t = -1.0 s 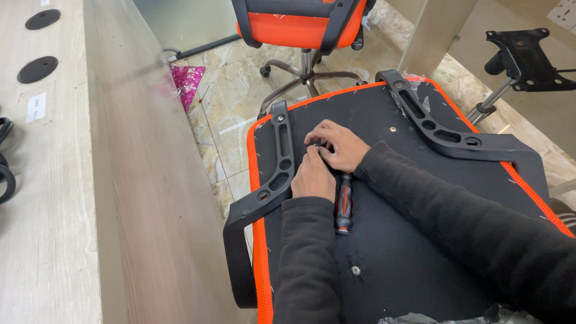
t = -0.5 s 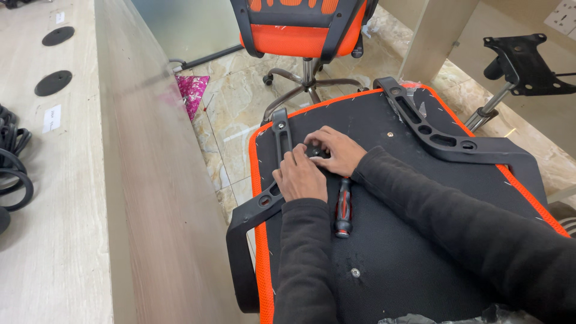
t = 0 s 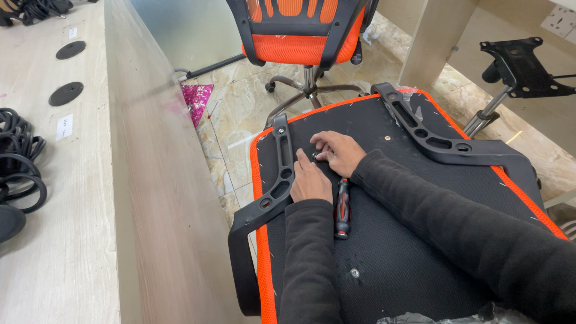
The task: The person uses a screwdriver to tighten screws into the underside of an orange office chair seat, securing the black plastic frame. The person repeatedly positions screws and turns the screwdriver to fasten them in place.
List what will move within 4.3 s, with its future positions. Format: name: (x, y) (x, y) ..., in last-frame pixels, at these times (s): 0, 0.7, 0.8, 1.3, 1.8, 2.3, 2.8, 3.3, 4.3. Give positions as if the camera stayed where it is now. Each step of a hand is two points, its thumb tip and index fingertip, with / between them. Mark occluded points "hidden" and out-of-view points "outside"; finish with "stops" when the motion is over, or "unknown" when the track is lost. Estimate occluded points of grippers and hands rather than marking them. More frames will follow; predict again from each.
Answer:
left hand: (314, 164)/(300, 151) (313, 162)/(305, 155) (314, 159)/(308, 153) (317, 158)/(313, 157) (310, 166)/(300, 151) (309, 163)/(304, 154) stops
right hand: (323, 155)/(314, 144) (323, 152)/(314, 150) (324, 149)/(314, 144) (322, 156)/(315, 148) (310, 165)/(314, 155) (314, 159)/(308, 150) (315, 158)/(306, 147) (315, 159)/(303, 147) (312, 162)/(315, 146)

